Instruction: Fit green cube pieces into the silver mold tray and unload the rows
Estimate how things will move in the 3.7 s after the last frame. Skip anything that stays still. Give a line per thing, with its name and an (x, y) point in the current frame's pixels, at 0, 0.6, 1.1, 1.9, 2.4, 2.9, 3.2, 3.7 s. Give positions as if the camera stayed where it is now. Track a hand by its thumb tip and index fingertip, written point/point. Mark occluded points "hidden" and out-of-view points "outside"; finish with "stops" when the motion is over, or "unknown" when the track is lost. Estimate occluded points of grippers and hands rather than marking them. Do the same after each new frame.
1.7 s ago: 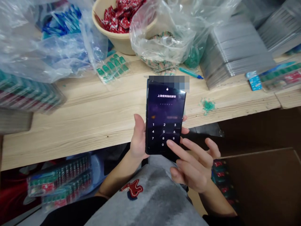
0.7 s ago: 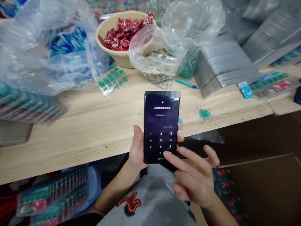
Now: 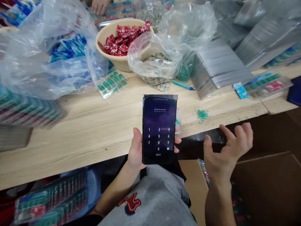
black smartphone: (159, 130) (161, 132) (165, 137) (167, 138) (169, 139) (166, 135) (165, 134) (167, 136)
left hand: (135, 123)/(173, 126) (136, 126)/(176, 128) (141, 134)/(176, 131) (140, 136)/(174, 132) (142, 140)/(174, 135) (137, 133)/(183, 138) (139, 129)/(172, 124) (137, 132)/(183, 137)
right hand: (205, 138)/(222, 129) (199, 141)/(200, 138) (195, 153)/(196, 151) (210, 169)/(201, 165) (188, 156)/(191, 149) (195, 153)/(197, 142) (185, 169)/(182, 164) (197, 156)/(196, 147)

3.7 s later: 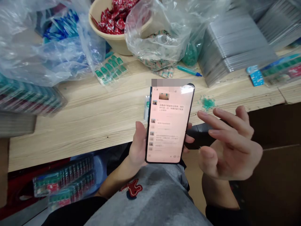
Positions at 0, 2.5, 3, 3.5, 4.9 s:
black smartphone: (169, 123) (176, 130) (176, 129) (175, 128) (161, 120)
left hand: (136, 117)/(187, 125) (138, 131)/(189, 131) unknown
right hand: (203, 145)/(203, 135) (216, 146)/(209, 137) (212, 149)/(204, 139) (219, 155)/(212, 146) (194, 154)/(194, 149)

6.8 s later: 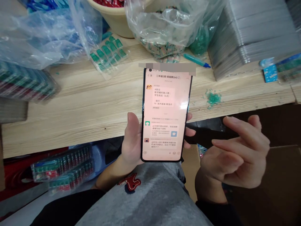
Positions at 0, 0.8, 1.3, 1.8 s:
right hand: (232, 155)/(205, 140) (225, 150)/(206, 141) (224, 136)/(226, 123) unknown

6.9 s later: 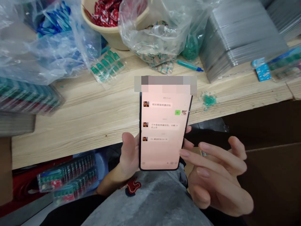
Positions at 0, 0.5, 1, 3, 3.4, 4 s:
black smartphone: (163, 126) (162, 126) (162, 126) (158, 124) (155, 124) (158, 120)

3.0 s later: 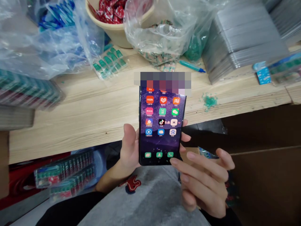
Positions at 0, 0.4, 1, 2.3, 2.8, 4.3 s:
black smartphone: (161, 122) (159, 121) (162, 118) (146, 126) (152, 128) (151, 126)
left hand: (117, 118)/(178, 122) (132, 117)/(178, 121) (145, 109)/(176, 102) (116, 124)/(156, 119) (123, 129)/(159, 111) (122, 126)/(160, 114)
right hand: (189, 195)/(176, 183) (185, 164)/(184, 157) (185, 171)/(177, 164) (175, 154)/(176, 144) (156, 151)/(159, 133) (165, 157)/(164, 146)

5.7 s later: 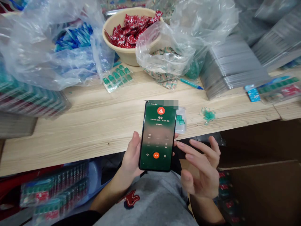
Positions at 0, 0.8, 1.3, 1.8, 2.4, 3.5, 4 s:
black smartphone: (158, 137) hidden hidden hidden (126, 126) (120, 125) (117, 130)
green cube pieces: (182, 122) (182, 122) (184, 117) (180, 116) (176, 118) (175, 123) (174, 121)
right hand: (184, 167)/(181, 158) (197, 128)/(196, 123) (186, 120)/(186, 116) (181, 120)/(180, 114) (181, 122)/(179, 120) (178, 128)/(173, 126) (176, 124)/(179, 127)

